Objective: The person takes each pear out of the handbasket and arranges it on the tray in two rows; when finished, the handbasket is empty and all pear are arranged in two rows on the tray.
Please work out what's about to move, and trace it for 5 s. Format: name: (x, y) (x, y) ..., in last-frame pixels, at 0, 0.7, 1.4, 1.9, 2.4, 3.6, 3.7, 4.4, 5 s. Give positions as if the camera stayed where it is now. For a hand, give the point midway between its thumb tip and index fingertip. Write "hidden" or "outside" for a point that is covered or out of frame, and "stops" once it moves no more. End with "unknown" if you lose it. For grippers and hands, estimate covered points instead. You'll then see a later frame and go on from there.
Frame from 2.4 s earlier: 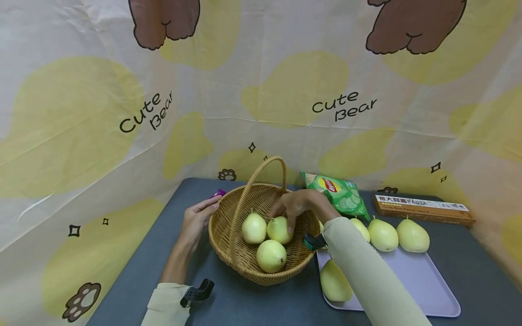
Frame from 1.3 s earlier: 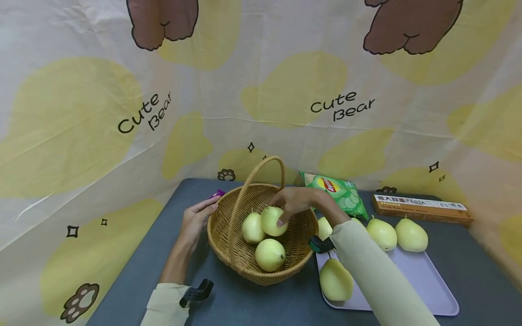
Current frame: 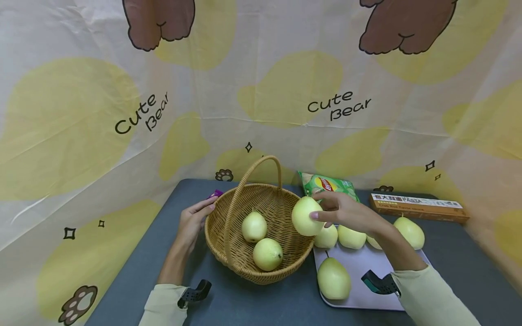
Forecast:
yellow-green pear: (308, 216) (341, 231) (361, 254) (367, 271) (369, 277) (370, 282) stops
right hand: (307, 207) (343, 220) (364, 243) (368, 262) (368, 269) (372, 267) (372, 266) (357, 242) (322, 229)

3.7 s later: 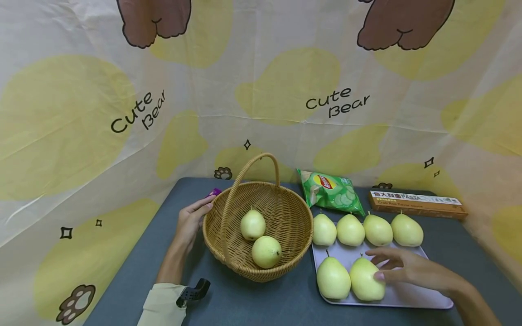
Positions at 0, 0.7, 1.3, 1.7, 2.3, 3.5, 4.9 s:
right hand: (370, 263) (355, 240) (320, 227) (301, 214) (264, 198) (243, 187) (250, 215)

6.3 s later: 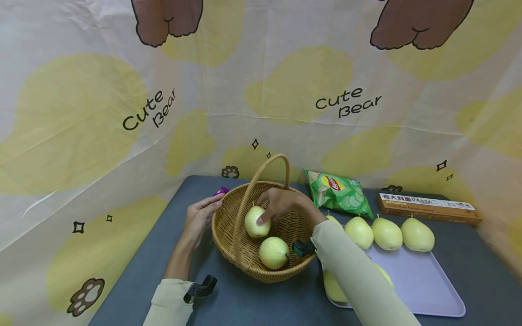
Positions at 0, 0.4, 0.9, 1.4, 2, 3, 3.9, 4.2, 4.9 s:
yellow-green pear: (258, 222) (257, 214) (264, 216) (286, 221) (323, 229) (392, 257) (413, 285) stops
right hand: (254, 215) (254, 208) (262, 207) (286, 213) (325, 221) (398, 246) (413, 272) stops

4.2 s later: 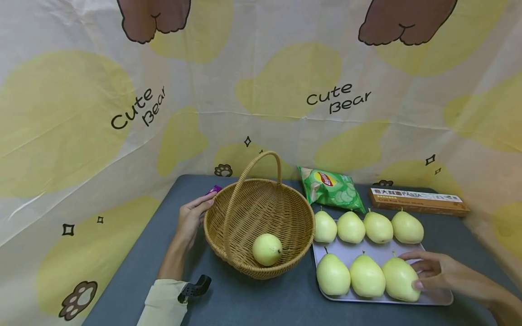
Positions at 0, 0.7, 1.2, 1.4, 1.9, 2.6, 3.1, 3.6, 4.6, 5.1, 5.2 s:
right hand: (404, 268) (401, 267) (402, 258) (401, 252) (377, 239) (330, 226) (301, 218) (275, 206) (246, 195) (246, 209) (247, 212)

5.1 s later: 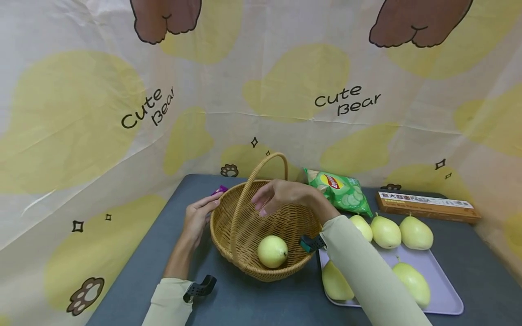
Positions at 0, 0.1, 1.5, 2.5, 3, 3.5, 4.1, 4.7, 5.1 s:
yellow-green pear: (272, 252) (272, 252) (275, 254) (269, 251) (261, 241) (254, 225) (266, 221) (295, 221) (323, 228)
right hand: (252, 210) (253, 213) (263, 245) (261, 247) (254, 240) (252, 222) (262, 218) (290, 217) (319, 223)

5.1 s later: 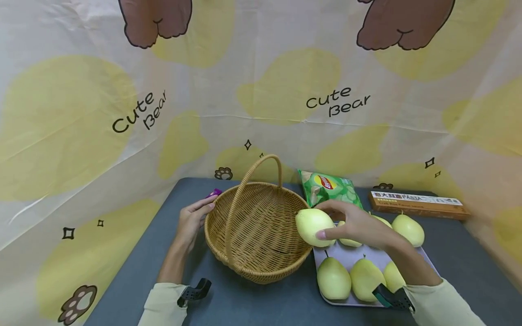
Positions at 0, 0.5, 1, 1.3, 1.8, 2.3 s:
yellow-green pear: (316, 227) (352, 233) (386, 241) (408, 245) (432, 259) (436, 276)
right hand: (312, 223) (349, 225) (385, 233) (408, 238) (432, 249) (436, 267)

